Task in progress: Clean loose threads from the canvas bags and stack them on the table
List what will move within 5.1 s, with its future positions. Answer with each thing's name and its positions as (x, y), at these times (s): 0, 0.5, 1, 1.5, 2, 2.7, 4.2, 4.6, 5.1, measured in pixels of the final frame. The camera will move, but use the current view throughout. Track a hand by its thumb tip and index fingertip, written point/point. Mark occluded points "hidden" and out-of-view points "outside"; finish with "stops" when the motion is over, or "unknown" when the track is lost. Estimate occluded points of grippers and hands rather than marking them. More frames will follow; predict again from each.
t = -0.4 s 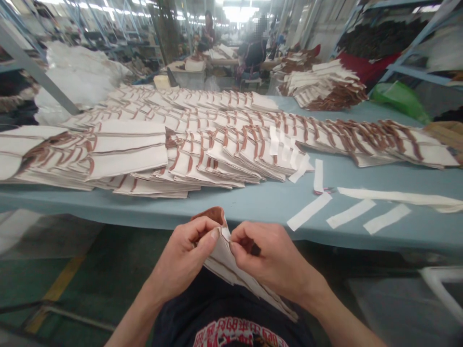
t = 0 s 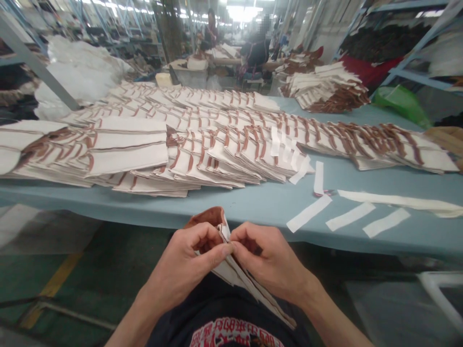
white canvas bag with brown trim: (233, 269) (229, 271) (241, 291) (237, 292) (235, 289) (235, 291) (239, 273) (242, 279) (243, 291)
left hand: (231, 245)/(218, 258) (222, 248)/(219, 255) (231, 251)/(227, 261) (230, 250)/(225, 259) (225, 254)/(219, 264) (228, 255)/(223, 267) (227, 265)/(230, 271) (235, 262)/(245, 271) (236, 266)/(241, 288)
right hand: (231, 244)/(234, 254) (231, 244)/(231, 254) (233, 248)/(237, 251) (233, 241)/(236, 249) (231, 251)/(233, 256) (230, 255)/(236, 261) (252, 260)/(253, 271) (246, 258)/(246, 268) (245, 258)/(253, 269)

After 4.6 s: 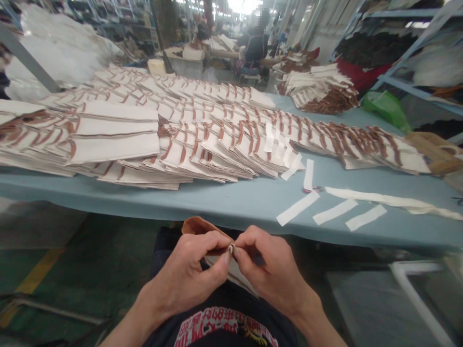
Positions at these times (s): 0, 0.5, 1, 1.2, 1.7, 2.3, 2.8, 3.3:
white canvas bag with brown trim: (231, 268) (232, 280) (224, 274) (231, 273) (222, 267) (197, 276) (198, 281) (201, 273)
left hand: (224, 253)/(235, 261) (226, 256)/(230, 276) (219, 247)/(229, 263) (228, 248)/(226, 263) (217, 249)/(220, 264) (192, 243)/(194, 258) (199, 248)/(194, 266) (202, 233)/(187, 253)
right hand: (236, 248)/(235, 258) (234, 248)/(242, 258) (231, 248)/(235, 253) (229, 248)/(234, 251) (226, 228)/(229, 241) (199, 238)/(199, 243) (212, 237)/(209, 248) (209, 226)/(208, 235)

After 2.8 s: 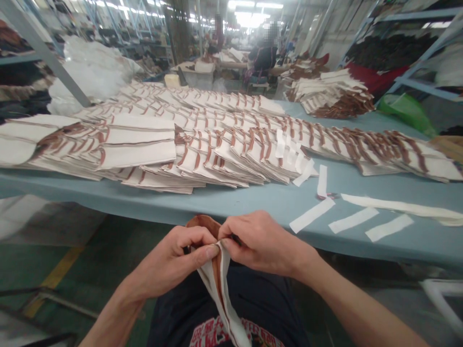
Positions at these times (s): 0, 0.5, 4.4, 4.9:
white canvas bag with brown trim: (217, 280) (219, 272) (223, 234) (227, 256)
white fabric strip: (280, 144) (280, 144) (251, 195) (254, 232)
left hand: (217, 248)/(213, 265) (220, 234)/(206, 252) (229, 214)/(230, 215) (234, 228)/(243, 215)
right hand: (228, 238)/(226, 248) (226, 227)/(224, 236) (256, 198)/(233, 184) (259, 233)/(252, 244)

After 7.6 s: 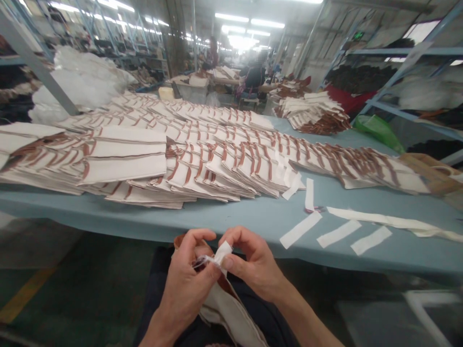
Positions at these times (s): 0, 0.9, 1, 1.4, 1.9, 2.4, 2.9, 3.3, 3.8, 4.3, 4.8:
white canvas bag with brown trim: (226, 307) (220, 309) (219, 310) (217, 315) (215, 313) (213, 314) (195, 308) (192, 303) (199, 282) (202, 275) (201, 282)
white fabric strip: (223, 256) (231, 258) (232, 258) (243, 259) (244, 261) (253, 280) (218, 305) (203, 294) (216, 275) (218, 266) (218, 267)
left hand: (220, 255)/(211, 242) (224, 254)/(222, 267) (220, 253)/(219, 263) (224, 254)/(223, 264) (221, 257)/(220, 275) (216, 253)/(214, 263) (196, 273)/(191, 300) (197, 308)/(200, 322) (190, 251)/(193, 262) (187, 250)/(196, 260) (195, 258)/(204, 268)
right hand: (222, 261)/(225, 256) (227, 243)/(233, 255) (223, 243)/(231, 255) (228, 249)/(235, 259) (225, 249)/(232, 259) (238, 250)/(245, 260) (211, 281)/(216, 289) (205, 288)/(210, 299) (218, 275)/(219, 282) (209, 256)/(210, 267) (207, 253)/(212, 266)

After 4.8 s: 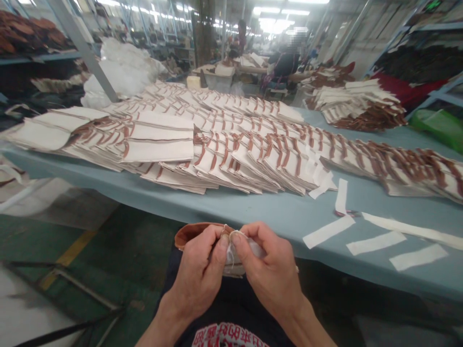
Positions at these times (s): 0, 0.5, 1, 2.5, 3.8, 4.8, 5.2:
white canvas bag with brown trim: (229, 259) (225, 262) (222, 263) (216, 269) (217, 277) (215, 288) (214, 289)
white fabric strip: (246, 249) (246, 247) (237, 247) (235, 247) (235, 252) (223, 272) (226, 291)
left hand: (224, 236)/(231, 248) (221, 242)/(234, 244) (216, 238)/(226, 251) (209, 241)/(227, 245) (214, 246)/(224, 253) (209, 254)/(217, 262) (207, 263)/(216, 272)
right hand: (236, 233)/(239, 247) (232, 232)/(239, 247) (229, 232)/(234, 247) (223, 239)/(232, 252) (222, 243)/(229, 258) (218, 250)/(227, 262) (216, 255)/(228, 264)

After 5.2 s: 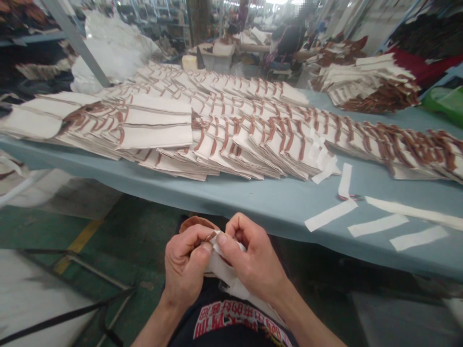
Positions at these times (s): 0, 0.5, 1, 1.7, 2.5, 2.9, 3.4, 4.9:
white canvas bag with brown trim: (216, 269) (218, 266) (208, 268) (215, 268) (219, 260) (240, 257) (235, 255) (242, 265)
white fabric strip: (229, 270) (235, 271) (224, 271) (226, 264) (223, 259) (258, 284) (258, 280) (246, 277)
left hand: (208, 244)/(218, 253) (211, 244)/(219, 252) (213, 231)/(210, 259) (225, 234)/(218, 247) (216, 216)/(206, 228) (246, 250)/(235, 259) (239, 229)/(235, 247) (227, 228)/(239, 232)
right hand: (218, 236)/(230, 245) (222, 235)/(230, 245) (218, 245)/(218, 247) (223, 247)/(222, 241) (259, 268)/(256, 262) (251, 253)/(230, 216) (235, 251)/(223, 196) (245, 234)/(262, 238)

